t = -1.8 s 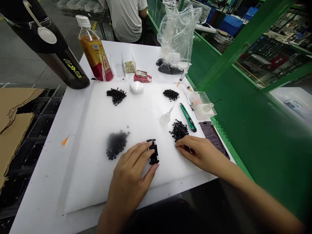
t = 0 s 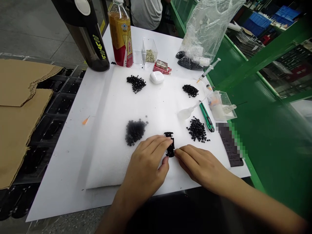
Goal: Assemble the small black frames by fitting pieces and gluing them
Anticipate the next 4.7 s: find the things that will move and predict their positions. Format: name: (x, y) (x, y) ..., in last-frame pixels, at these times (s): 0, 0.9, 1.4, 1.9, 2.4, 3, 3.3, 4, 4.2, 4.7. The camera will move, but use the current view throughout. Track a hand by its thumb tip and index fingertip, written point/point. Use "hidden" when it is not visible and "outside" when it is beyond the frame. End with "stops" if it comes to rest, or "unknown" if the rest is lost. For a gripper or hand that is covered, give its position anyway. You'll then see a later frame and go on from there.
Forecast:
small black plastic frame: (170, 144) (168, 152) (168, 146) stops
tiny black plastic piece: hidden hidden hidden (184, 145) (183, 145) (182, 142) (181, 143) (168, 152) hidden hidden
left hand: (164, 154)/(175, 141) (168, 161)/(177, 147) (166, 156)/(175, 146) (162, 151)/(174, 142) (163, 152)/(174, 143) (161, 153)/(172, 144) (159, 152)/(173, 143) (155, 152)/(169, 138) stops
right hand: (183, 158)/(174, 154) (149, 118)/(147, 122) (186, 141)/(182, 139) (190, 144)/(185, 145) (187, 147)/(185, 146) (186, 144)/(185, 145) (185, 148)/(184, 148) (179, 159)/(167, 153) (177, 159)/(166, 153) (177, 166)/(166, 156)

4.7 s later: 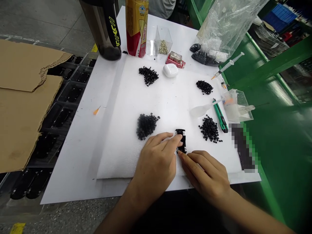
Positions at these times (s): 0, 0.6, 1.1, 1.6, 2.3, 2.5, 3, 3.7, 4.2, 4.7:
small black plastic frame: (181, 141) (183, 144) (179, 149) (179, 149) (178, 149) (184, 147) (182, 148) hidden hidden hidden
white glue bottle with thin nozzle: (198, 112) (198, 112) (222, 113) (227, 134) (212, 121) (197, 122) (194, 122) stops
left hand: (168, 148)/(183, 136) (165, 147)/(194, 136) (173, 156)/(179, 145) (173, 156)/(190, 149) (175, 157)/(190, 148) (176, 156)/(187, 140) (177, 152)/(183, 142) (177, 152)/(180, 142) (177, 152)/(181, 142) (177, 151)/(180, 136)
right hand: (187, 164)/(179, 153) (213, 150)/(214, 136) (221, 114)/(218, 105) (228, 135)/(237, 127) (207, 125)/(220, 121) (191, 124)/(200, 118) (186, 156)/(188, 154) (185, 153)/(187, 155) stops

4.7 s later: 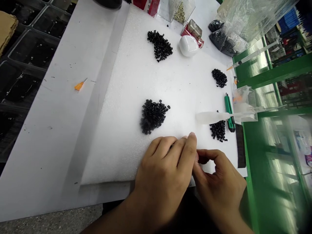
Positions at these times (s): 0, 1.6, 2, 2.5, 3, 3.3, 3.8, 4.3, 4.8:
white glue bottle with thin nozzle: (209, 118) (231, 115) (255, 154) (248, 152) (249, 151) (249, 152) (251, 153) stops
left hand: (190, 152)/(196, 134) (187, 155)/(193, 153) (186, 152)/(197, 150) (186, 150)/(197, 150) (187, 150)/(197, 151) (187, 151)/(196, 150) (188, 150)/(197, 150) (181, 156)/(191, 159) (186, 158)/(192, 163)
right hand: (196, 152)/(198, 156) (229, 116)/(233, 102) (258, 143)/(255, 158) (248, 138)/(239, 151) (245, 137)/(239, 152) (245, 136)/(238, 151) (249, 139)/(242, 153) (245, 142)/(246, 164) (240, 140)/(237, 154)

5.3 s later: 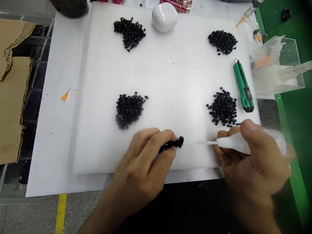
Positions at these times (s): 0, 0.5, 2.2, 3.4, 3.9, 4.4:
white glue bottle with thin nozzle: (251, 142) (261, 142) (214, 67) stops
thin metal rod: hidden hidden (307, 102) (208, 140) (205, 141) hidden
left hand: (168, 151)/(174, 156) (167, 151)/(174, 155) (160, 151)/(180, 140) (163, 150)/(175, 155) (165, 151)/(175, 157) (165, 149)/(179, 148)
right hand: (238, 123)/(242, 142) (251, 123)/(254, 146) unknown

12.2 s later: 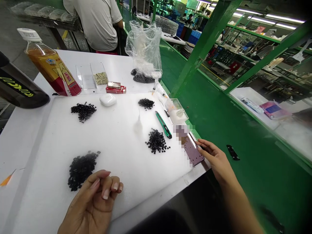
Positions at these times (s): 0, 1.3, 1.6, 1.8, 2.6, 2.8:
smartphone: (190, 146) (190, 145) (190, 142) (191, 144) (175, 150) (175, 150)
small black plastic frame: (233, 153) (233, 153) (233, 153) (233, 153) (171, 175) (105, 189)
right hand: (197, 147)/(198, 140) (192, 139)/(195, 135) (181, 147)/(194, 133) (200, 144)/(209, 138) (177, 172)/(177, 155) (129, 176)/(123, 162)

